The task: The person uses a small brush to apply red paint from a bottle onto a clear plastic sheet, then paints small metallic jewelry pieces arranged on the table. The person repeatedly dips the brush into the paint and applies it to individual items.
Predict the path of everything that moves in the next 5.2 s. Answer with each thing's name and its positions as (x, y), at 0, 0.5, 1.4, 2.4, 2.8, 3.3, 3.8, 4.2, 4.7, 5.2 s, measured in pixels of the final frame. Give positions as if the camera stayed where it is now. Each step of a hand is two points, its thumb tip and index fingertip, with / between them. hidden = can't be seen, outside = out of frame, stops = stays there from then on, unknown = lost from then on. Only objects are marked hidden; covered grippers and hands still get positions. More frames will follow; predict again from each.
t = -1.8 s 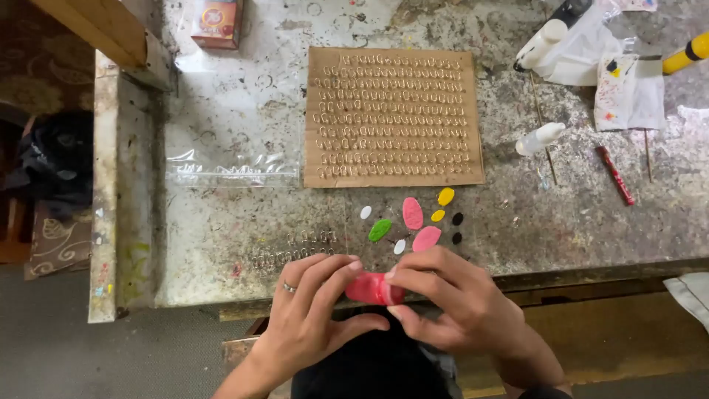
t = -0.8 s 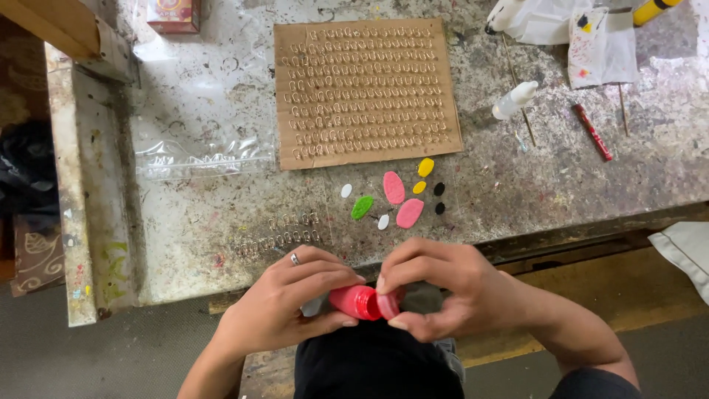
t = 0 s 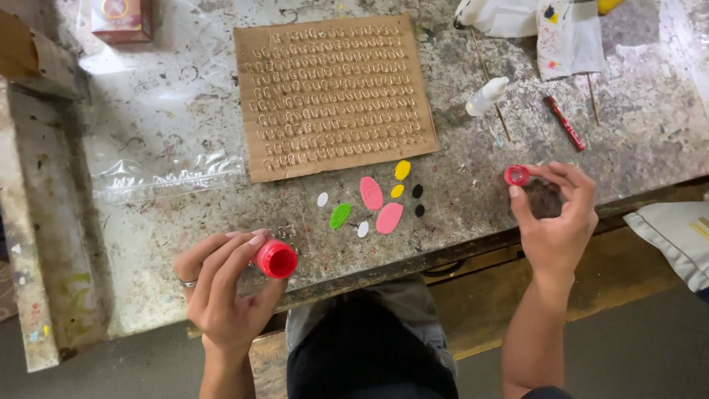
small red paint bottle: (271, 256) (266, 247) (303, 214) (304, 212) (306, 213) (301, 212) (294, 210) stops
thin red-handled brush: (564, 123) (562, 120) (420, 209) (324, 204) (322, 203) (326, 204) (376, 192) (334, 187) stops
left hand: (285, 251)/(258, 242) (280, 244)/(251, 233) (302, 207)/(287, 197) (301, 210)/(289, 196) (302, 209)/(289, 196) (302, 215)/(282, 195) (294, 207)/(273, 193) (288, 203)/(274, 194) stops
right hand: (516, 186)/(553, 167) (571, 130)/(584, 126) (449, 214)/(454, 199) (333, 220)/(334, 213) (331, 222)/(332, 213) (364, 210)/(374, 204) (414, 192)/(429, 188) (374, 194)/(382, 188) stops

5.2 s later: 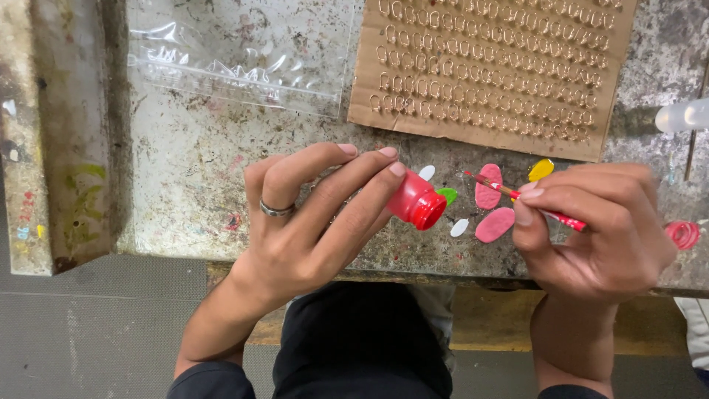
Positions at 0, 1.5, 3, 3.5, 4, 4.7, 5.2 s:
thin red-handled brush: (527, 202) (488, 252) (539, 215) (532, 203) (538, 202) (542, 201) (545, 203)
right hand: (517, 201)/(536, 199) (474, 247)/(483, 242) (535, 213)/(555, 211) (524, 204)/(542, 202) (536, 196)/(559, 200) (544, 195)/(567, 200) (545, 200)/(565, 201)

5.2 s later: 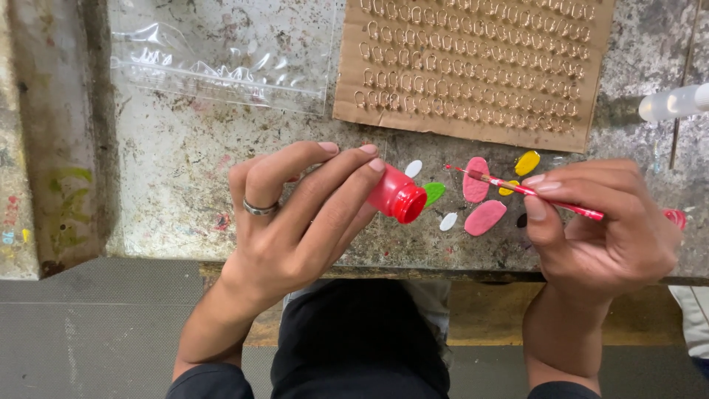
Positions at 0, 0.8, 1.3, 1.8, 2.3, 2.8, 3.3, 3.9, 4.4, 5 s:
thin red-handled brush: (531, 193) (496, 241) (475, 233) (468, 236) (528, 243) (549, 230) (531, 204) (523, 200) (510, 195) (516, 199)
left hand: (391, 177)/(379, 163) (396, 183)/(390, 170) (399, 183)/(393, 170) (397, 187)/(392, 171) (399, 187)/(385, 166) stops
right hand: (530, 189)/(550, 190) (487, 236)/(501, 236) (461, 228)/(470, 221) (451, 228)/(460, 226) (525, 239)/(546, 238) (557, 236)/(585, 236) (535, 206)/(552, 203) (525, 201)/(543, 199) (507, 195)/(527, 193) (517, 200)/(538, 198)

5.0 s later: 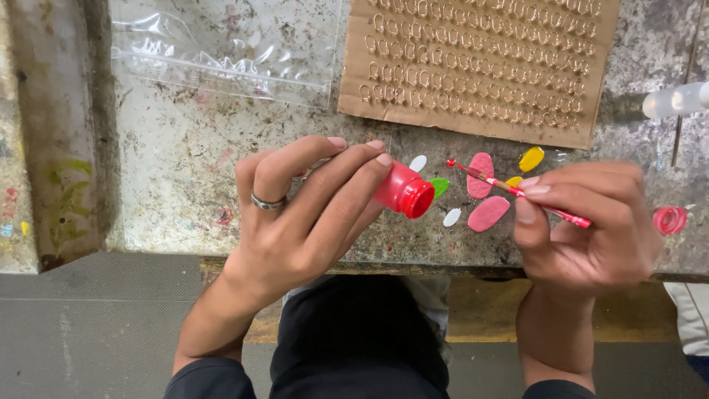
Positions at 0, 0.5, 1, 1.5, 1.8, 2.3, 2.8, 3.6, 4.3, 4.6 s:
small red paint bottle: (403, 191) (404, 191) (394, 201) (384, 315) (397, 307) (394, 301) (394, 301) (411, 298) stops
translucent red bottle cap: (669, 221) (669, 221) (669, 221) (669, 221) (669, 221) (669, 221) (669, 221) (669, 221) (445, 309) (434, 326)
thin red-handled brush: (522, 194) (538, 199) (597, 230) outside outside outside outside outside stops
left hand: (400, 174)/(386, 159) (397, 175)/(384, 160) (405, 215)/(373, 165) (376, 319)/(375, 285) (386, 311)/(386, 277) (387, 299)/(383, 273) (389, 305)/(383, 273) (405, 302)/(396, 276) (406, 297)/(397, 270) (405, 293)/(399, 272)
right hand: (522, 195)/(543, 193) (539, 200)/(561, 199) (591, 240)/(629, 248) outside outside outside outside (691, 235)/outside (441, 321)/(458, 308) (432, 339)/(443, 329)

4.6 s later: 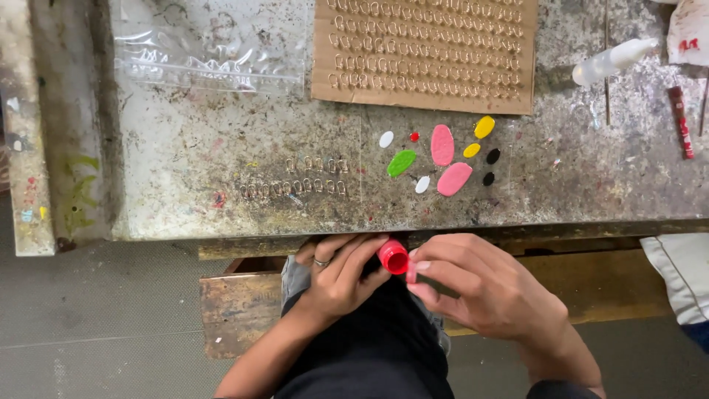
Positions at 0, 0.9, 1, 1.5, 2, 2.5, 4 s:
small red paint bottle: (392, 255) (393, 253) (417, 265) (560, 139) (660, 50) stops
translucent red bottle cap: (412, 269) hidden hidden hidden hidden outside hidden
thin red-handled brush: (680, 123) (680, 123) (680, 123) (680, 123) (680, 123) (687, 159) (464, 170)
left hand: (390, 259)/(382, 241) (393, 264)/(383, 242) (396, 269)/(383, 247) (338, 248)/(343, 241) (338, 246)/(340, 245) (334, 271)/(327, 258) (361, 252)/(371, 229)
right hand: (413, 287)/(420, 270) (423, 289)/(412, 270) (462, 301)/(449, 277) unknown

